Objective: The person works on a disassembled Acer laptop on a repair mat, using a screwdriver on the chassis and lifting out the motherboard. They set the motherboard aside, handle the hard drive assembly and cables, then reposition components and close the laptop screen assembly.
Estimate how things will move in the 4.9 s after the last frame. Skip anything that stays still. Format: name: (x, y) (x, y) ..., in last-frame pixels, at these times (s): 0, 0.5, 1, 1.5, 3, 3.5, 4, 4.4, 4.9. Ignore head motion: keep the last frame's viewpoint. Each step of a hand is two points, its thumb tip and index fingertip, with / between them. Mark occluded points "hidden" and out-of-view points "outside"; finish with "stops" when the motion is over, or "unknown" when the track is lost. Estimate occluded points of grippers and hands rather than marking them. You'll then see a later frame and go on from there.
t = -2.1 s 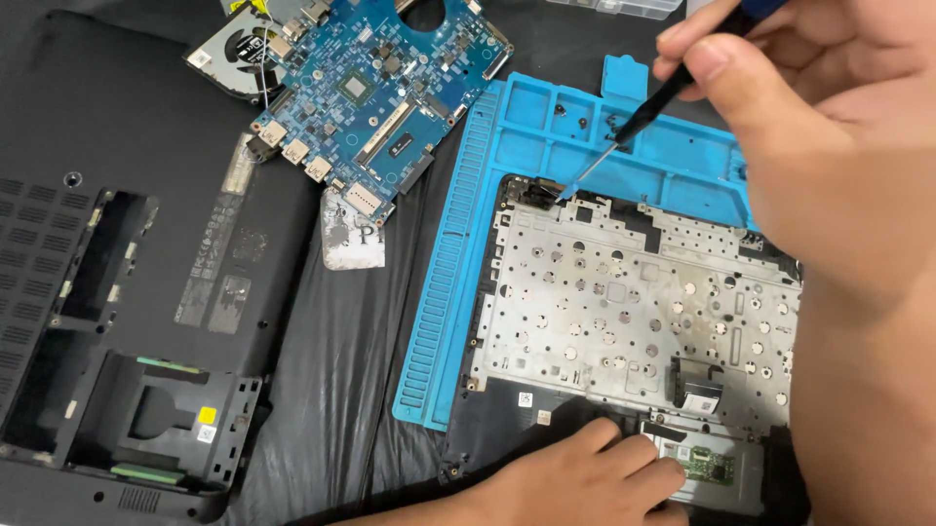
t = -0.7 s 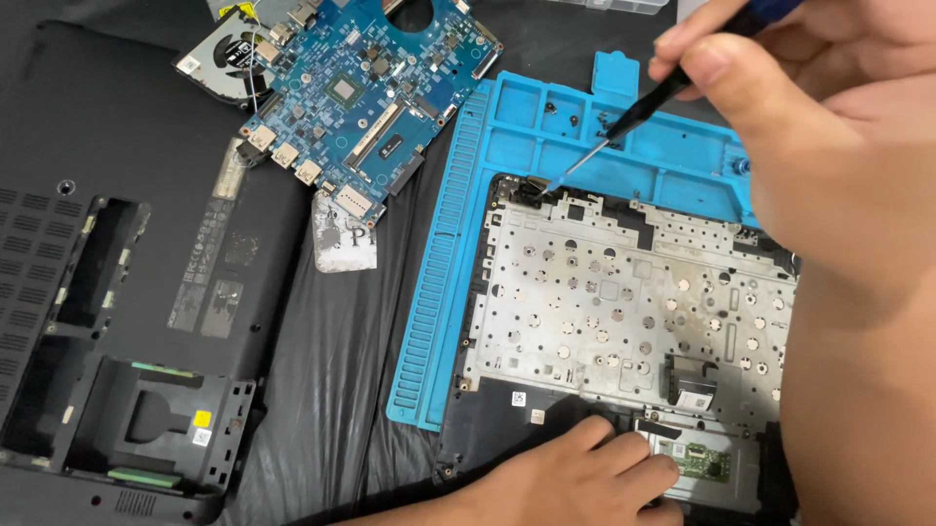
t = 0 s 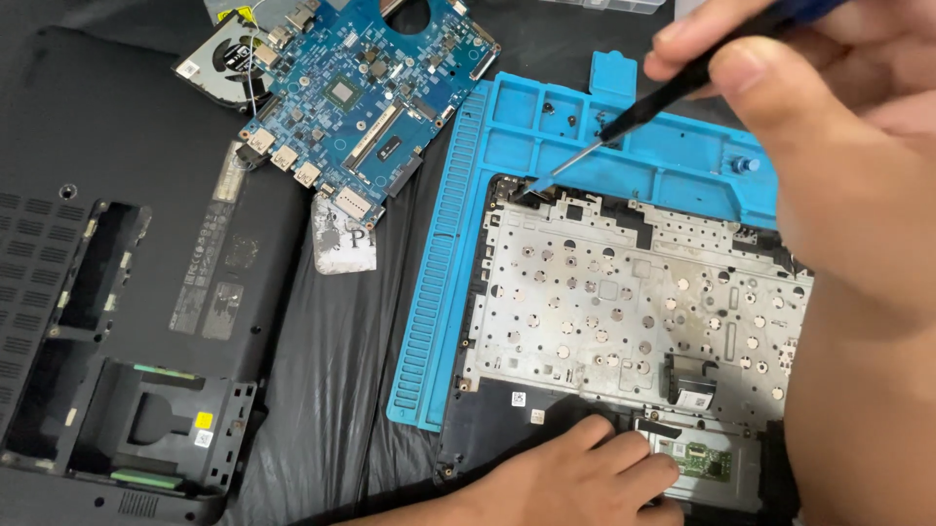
black and blue screwdriver: (661, 99) (628, 98) (614, 118) (584, 76) hidden hidden outside (899, 513) (899, 513)
silver touchpad with green circuit board: (698, 465) (698, 465) (698, 465) (698, 465) (698, 465) (698, 465) (698, 465) (698, 465) (682, 442)
left hand: (645, 523)/(636, 511) (648, 523)/(644, 508) outside/(637, 514) (648, 518)/(644, 504) outside/(644, 514) (621, 521)/(622, 508) (621, 499)/(614, 485) (635, 521)/(668, 436) (624, 521)/(677, 418)
right hand: (683, 73)/(666, 48) (702, 74)/(694, 33) (645, 65)/outside (657, 9)/(630, 27) unknown

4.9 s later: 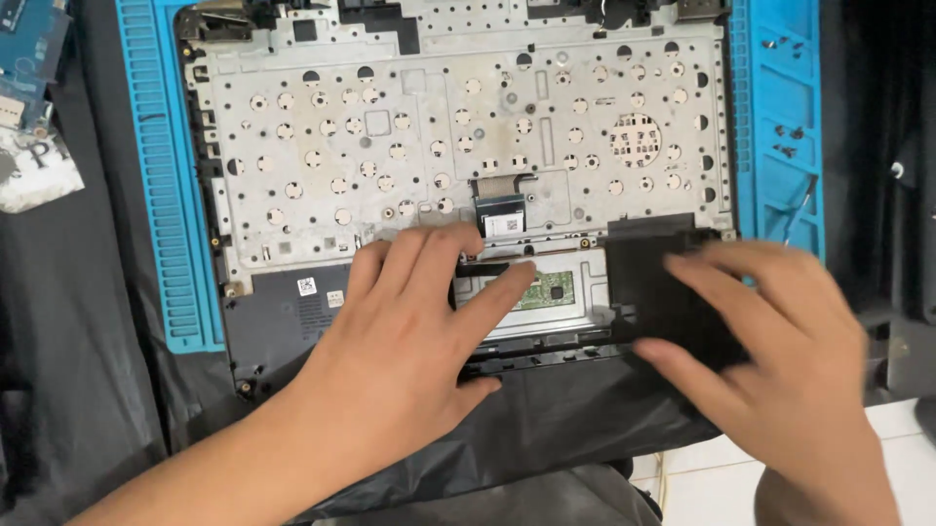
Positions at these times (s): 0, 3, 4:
silver touchpad with green circuit board: (532, 295) outside outside
black keyboard palmrest with metal backplate: (468, 197) (529, 219) (501, 204)
left hand: (484, 388)/(520, 270) (390, 438)/(412, 403) (394, 453)/(427, 414)
right hand: (649, 332)/(699, 254) (656, 371)/(675, 345) (640, 398)/(658, 344)

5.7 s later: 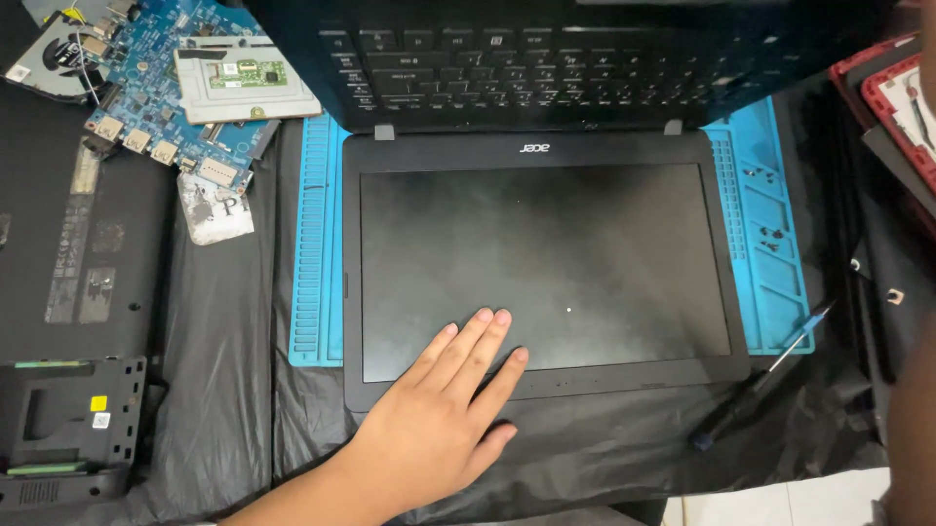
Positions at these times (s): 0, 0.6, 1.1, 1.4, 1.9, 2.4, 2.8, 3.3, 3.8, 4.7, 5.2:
black keyboard palmrest with metal backplate: hidden hidden hidden hidden (541, 235) (540, 241) (528, 251) (533, 250) (515, 260) (490, 277) (538, 305)
left hand: (512, 430)/(519, 352) (512, 430)/(519, 350) (510, 421)/(522, 352) (509, 414)/(521, 350) (498, 408)/(491, 383) (497, 404)/(486, 373) (482, 388)/(510, 335) (473, 393)/(495, 346) (467, 394)/(496, 345) (462, 399)/(492, 344) (467, 374)/(474, 329)

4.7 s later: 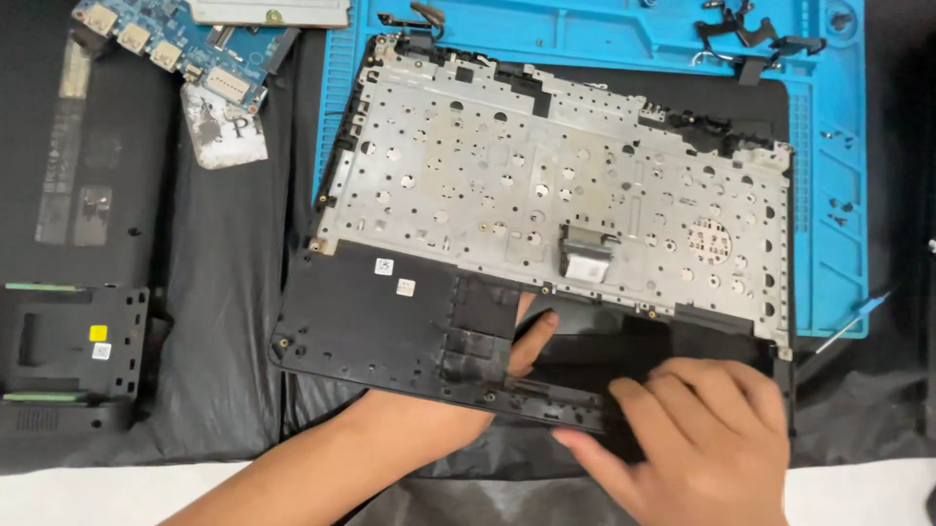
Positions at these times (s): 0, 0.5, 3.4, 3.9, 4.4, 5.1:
black keyboard palmrest with metal backplate: (553, 245) (600, 283) hidden hidden hidden hidden
blue motherboard: (190, 26) (190, 26) (113, 46) (229, 107) (365, 180) (476, 184)
left hand: (505, 369)/(546, 317) (519, 347)/(531, 300) (40, 75)/(34, 65) unknown
right hand: (568, 428)/(625, 385) (636, 479)/(662, 407) (560, 419)/(571, 377) (558, 407)/(572, 364) (557, 403)/(571, 355) (566, 415)/(577, 364)

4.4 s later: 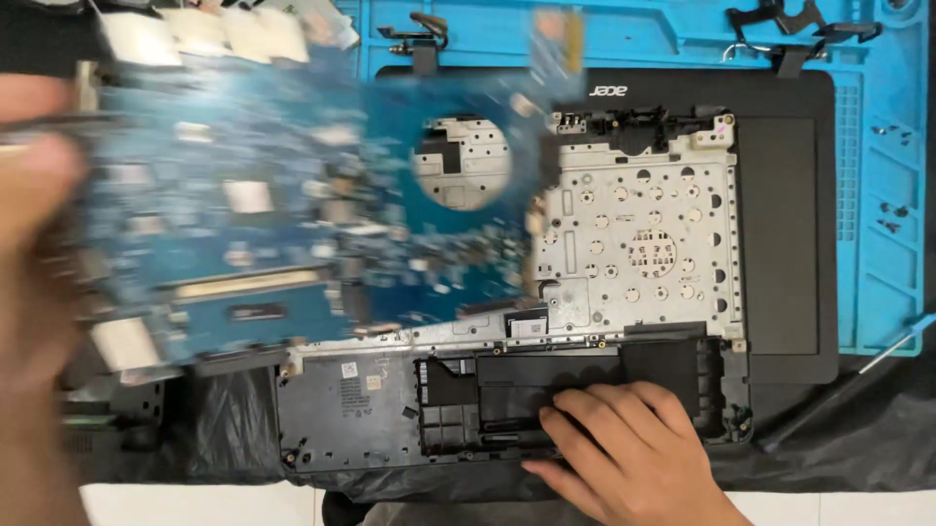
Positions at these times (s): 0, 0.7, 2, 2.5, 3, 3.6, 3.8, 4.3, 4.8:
black keyboard palmrest with metal backplate and printed markings: (512, 300) (516, 302) (483, 307) stops
blue motherboard: (322, 205) (446, 202) (431, 215) (432, 211) (443, 211) (433, 211) (432, 208) (423, 195) (414, 200)
left hand: (88, 182)/(88, 149) (306, 166)/(310, 138) (315, 302)/(276, 229) (368, 340)/(298, 224) (357, 332)/(294, 237) (341, 327)/(279, 258) (343, 326)/(273, 254) (328, 317)/(264, 266) (314, 323)/(259, 275)
right hand: (535, 464)/(552, 413) (544, 475)/(559, 422) (566, 348)/(553, 254) (592, 259)/(575, 118) (592, 257)/(572, 135) (552, 254)/(532, 139) (541, 252)/(509, 156) (524, 224)/(496, 141) (503, 213)/(471, 161)

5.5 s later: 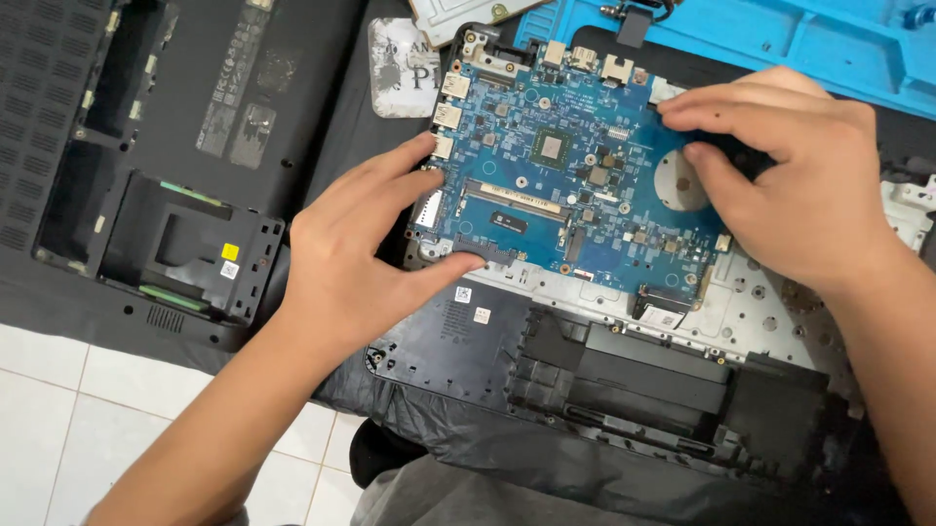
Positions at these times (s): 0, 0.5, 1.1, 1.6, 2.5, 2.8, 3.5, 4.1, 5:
silver touchpad with green circuit board: (471, 12) (471, 12) outside outside (638, 375) (644, 377) (644, 384) (619, 390) (619, 390)
left hand: (471, 254)/(435, 175) (470, 250)/(442, 199) (458, 277)/(448, 178) (443, 260)/(440, 176) (464, 253)/(468, 168) (465, 256)/(466, 171) (466, 253)/(467, 168) (454, 265)/(440, 166) (415, 274)/(398, 189)
right hand: (695, 146)/(674, 118) (702, 141)/(679, 138) (525, 19)/outside outside (691, 377)/(683, 336) (709, 379)/(696, 351) (689, 374)/(670, 348) (644, 354)/(633, 287) unknown

